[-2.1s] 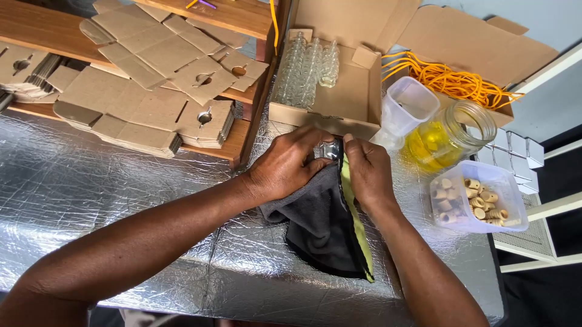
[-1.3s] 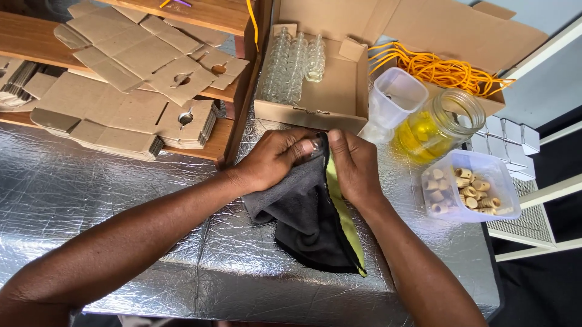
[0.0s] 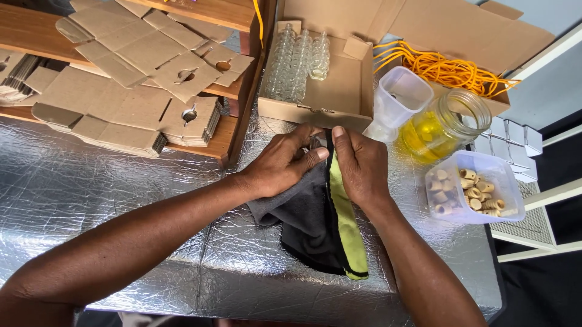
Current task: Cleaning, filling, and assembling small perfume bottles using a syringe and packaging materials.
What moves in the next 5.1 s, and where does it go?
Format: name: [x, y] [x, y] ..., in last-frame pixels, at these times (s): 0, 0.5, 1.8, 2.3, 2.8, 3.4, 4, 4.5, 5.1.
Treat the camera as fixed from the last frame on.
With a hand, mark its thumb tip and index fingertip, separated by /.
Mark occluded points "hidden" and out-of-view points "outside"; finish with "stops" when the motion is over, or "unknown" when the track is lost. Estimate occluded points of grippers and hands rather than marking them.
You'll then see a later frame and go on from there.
grey and lime-green cloth: [317, 218] [321, 215] [316, 207] [312, 206] [312, 206] [312, 204] [302, 205] [304, 204] [299, 201]
small clear glass perfume bottle: [316, 144] hidden [316, 140] hidden hidden [315, 145] [302, 116] [309, 123] [309, 131]
left hand: [327, 145]/[326, 139] [323, 147]/[316, 159] [317, 128]/[325, 151] [318, 129]/[322, 149] [318, 130]/[325, 142] [314, 136]/[326, 149] [296, 117]/[304, 116] [316, 128]/[316, 114] [322, 140]/[319, 120]
right hand: [345, 127]/[338, 158] [346, 127]/[336, 158] [327, 137]/[328, 138] [310, 148]/[323, 143] [314, 146]/[333, 146] [333, 136]/[330, 146] [311, 147]/[309, 127] [323, 145]/[322, 130] [327, 138]/[312, 132]

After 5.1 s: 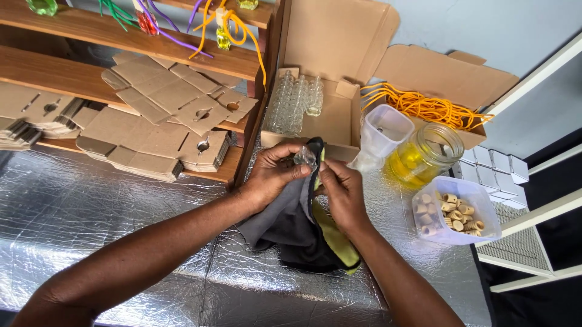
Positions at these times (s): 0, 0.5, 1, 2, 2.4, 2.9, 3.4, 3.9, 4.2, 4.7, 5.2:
grey and lime-green cloth: [296, 221] [292, 236] [255, 259] [207, 234] stops
small clear glass perfume bottle: [305, 159] [296, 162] [241, 238] [324, 186] [326, 186] [324, 186] [325, 186] hidden hidden hidden hidden
clear plastic syringe: [381, 130] [381, 130] [381, 130] hidden hidden hidden hidden [422, 102] [454, 119] [472, 125] [469, 124]
left hand: [316, 167]/[313, 150] [316, 177]/[313, 155] [251, 253]/[255, 236] [324, 198]/[328, 186] [321, 196]/[324, 179] [318, 197]/[322, 180] [317, 196]/[320, 181] [330, 185]/[334, 160] [356, 201]/[353, 193] [464, 125]/[505, 107] [467, 138]/[493, 118]
right hand: [320, 165]/[307, 160] [296, 193]/[280, 180] [367, 154]/[363, 136] [417, 140]/[422, 117] [400, 121]/[390, 123] [394, 123]/[385, 125] [385, 126]/[388, 128] [416, 113]/[422, 101] [456, 129]/[460, 97] [483, 114]/[488, 102] [473, 120]/[469, 120]

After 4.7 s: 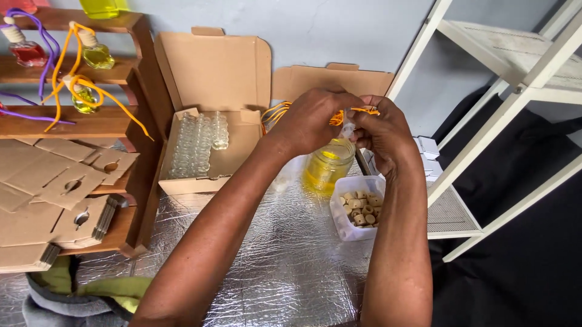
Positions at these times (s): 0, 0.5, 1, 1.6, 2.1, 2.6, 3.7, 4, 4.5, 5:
left hand: [338, 130]/[362, 107] [347, 140]/[359, 118] [346, 137]/[337, 129] [339, 144]/[338, 139] [342, 138]/[342, 141] [343, 141]/[344, 143] [342, 138]/[343, 142] [343, 138]/[343, 144] [344, 139]/[344, 134] [343, 140]/[344, 142]
right hand: [351, 116]/[358, 103] [350, 122]/[349, 122] [341, 123]/[346, 125] [342, 142]/[343, 136] [346, 145]/[342, 135] [348, 145]/[344, 137] [347, 145]/[350, 139] [349, 144]/[350, 139] [353, 140]/[356, 138] [355, 140]/[355, 134]

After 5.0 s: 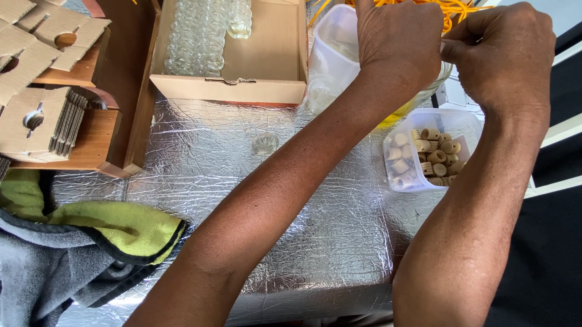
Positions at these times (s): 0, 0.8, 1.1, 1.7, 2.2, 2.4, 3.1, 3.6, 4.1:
small clear glass perfume bottle: [266, 144] [266, 144] [266, 144] [266, 144] [266, 144] [266, 144] [275, 135] [272, 139] [272, 139]
clear plastic syringe: hidden hidden hidden [489, 7] [487, 14] outside [314, 97] [308, 82] [304, 85]
left hand: [426, 46]/[427, 49] [422, 49]/[426, 44] [414, 52]/[420, 49] [459, 33]/[447, 6] [348, 84]/[324, 89] [299, 130]/[268, 103] [270, 144]/[269, 133] [276, 150]/[272, 133] [277, 150]/[273, 136]
right hand: [446, 49]/[449, 38] [457, 21]/[468, 24] [462, 14]/[476, 15] [472, 17]/[480, 12] outside outside [321, 71]/[328, 50] [298, 85]/[355, 20] [291, 92]/[353, 25]

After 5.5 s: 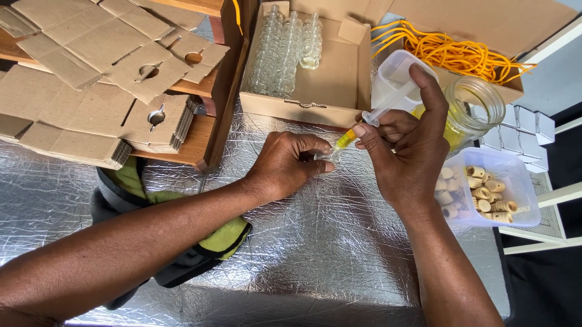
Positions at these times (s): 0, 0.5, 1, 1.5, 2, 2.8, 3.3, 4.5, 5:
right hand: [356, 122]/[416, 73] [356, 122]/[411, 74] [356, 123]/[408, 75] [357, 123]/[406, 77] [357, 123]/[402, 78] [357, 123]/[400, 79] [357, 123]/[396, 83] [357, 123]/[390, 86] [357, 122]/[389, 87]

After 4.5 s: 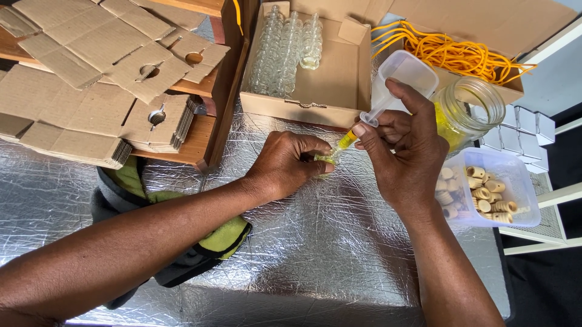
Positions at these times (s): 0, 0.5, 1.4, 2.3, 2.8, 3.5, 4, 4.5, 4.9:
right hand: [358, 123]/[392, 86] [358, 122]/[390, 87] [357, 123]/[388, 91] [358, 124]/[387, 93] [358, 124]/[385, 95] [358, 124]/[384, 97] [359, 126]/[383, 100] stops

